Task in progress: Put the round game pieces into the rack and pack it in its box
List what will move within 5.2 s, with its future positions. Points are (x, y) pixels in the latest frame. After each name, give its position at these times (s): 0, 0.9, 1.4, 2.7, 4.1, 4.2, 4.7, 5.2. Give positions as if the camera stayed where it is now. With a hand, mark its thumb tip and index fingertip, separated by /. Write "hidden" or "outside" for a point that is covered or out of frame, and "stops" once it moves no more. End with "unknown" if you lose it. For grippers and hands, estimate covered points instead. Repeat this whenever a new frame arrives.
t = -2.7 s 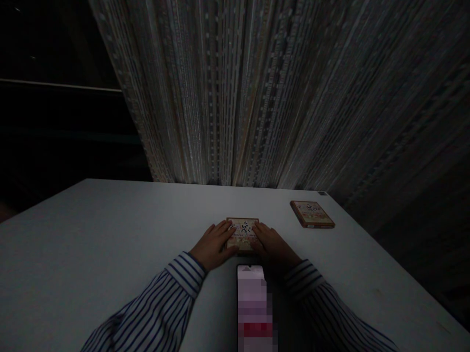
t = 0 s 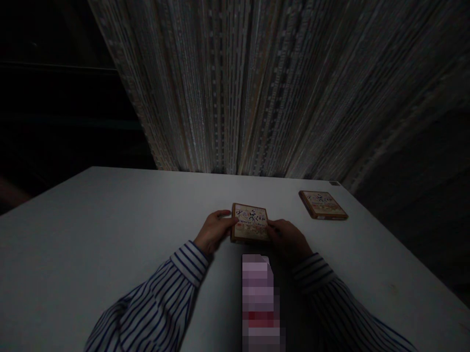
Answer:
square Chinese chess box: (250, 224) (251, 221) (256, 222) (257, 222) (264, 230) (266, 232) (280, 235) (295, 239)
left hand: (239, 219)/(232, 212) (236, 218)/(231, 211) (240, 218)/(244, 215) (240, 220)/(245, 218) (243, 221)/(249, 224) (245, 222)/(252, 226) (256, 224)/(250, 225) (273, 227)/(265, 228)
right hand: (268, 227)/(265, 224) (270, 219)/(267, 217) (274, 218)/(270, 217) (275, 218)/(273, 216) (284, 227)/(282, 224) (287, 229)/(285, 225) (302, 233)/(298, 229) (317, 236)/(313, 234)

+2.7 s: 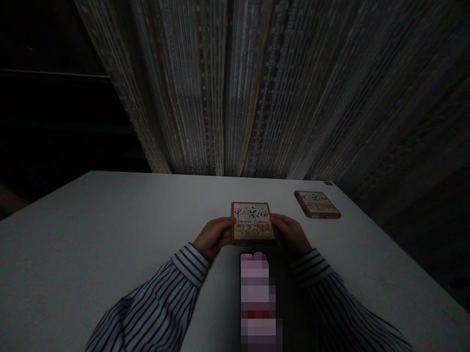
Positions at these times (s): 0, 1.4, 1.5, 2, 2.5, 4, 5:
square Chinese chess box: (253, 223) (259, 231) (260, 233) (274, 236) (287, 239) (322, 252) (347, 260)
left hand: (236, 221)/(241, 220) (239, 223)/(245, 226) (240, 224)/(247, 227) (251, 225)/(245, 226) (266, 228)/(259, 229) (299, 245)/(295, 241) (324, 255)/(320, 251)
right hand: (269, 219)/(268, 217) (277, 228)/(275, 224) (280, 230)/(278, 226) (294, 233)/(290, 229) (307, 236)/(304, 233) (346, 250)/(336, 247) (370, 258)/(360, 255)

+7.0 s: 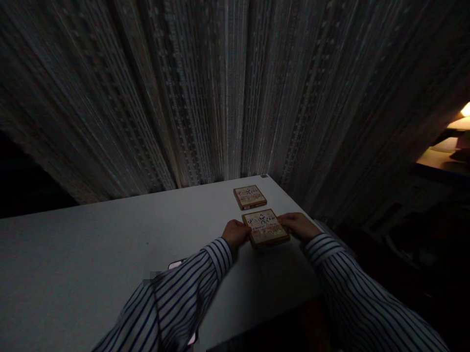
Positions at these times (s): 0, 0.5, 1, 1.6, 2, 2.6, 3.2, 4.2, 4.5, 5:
left hand: (250, 230)/(247, 227) (251, 227)/(249, 227) (253, 226)/(250, 229) (252, 225)/(250, 228) (253, 225)/(251, 229) (253, 225)/(248, 230) (254, 226)/(245, 214) (262, 244)/(251, 217) (261, 246)/(252, 218) (257, 245)/(253, 218)
right hand: (277, 222)/(275, 223) (277, 220)/(276, 222) (277, 219)/(275, 221) (277, 218)/(276, 220) (277, 219)/(275, 220) (277, 218)/(276, 220) (278, 217)/(275, 216) (274, 222)/(270, 211) (271, 224)/(267, 213) (276, 241)/(271, 220)

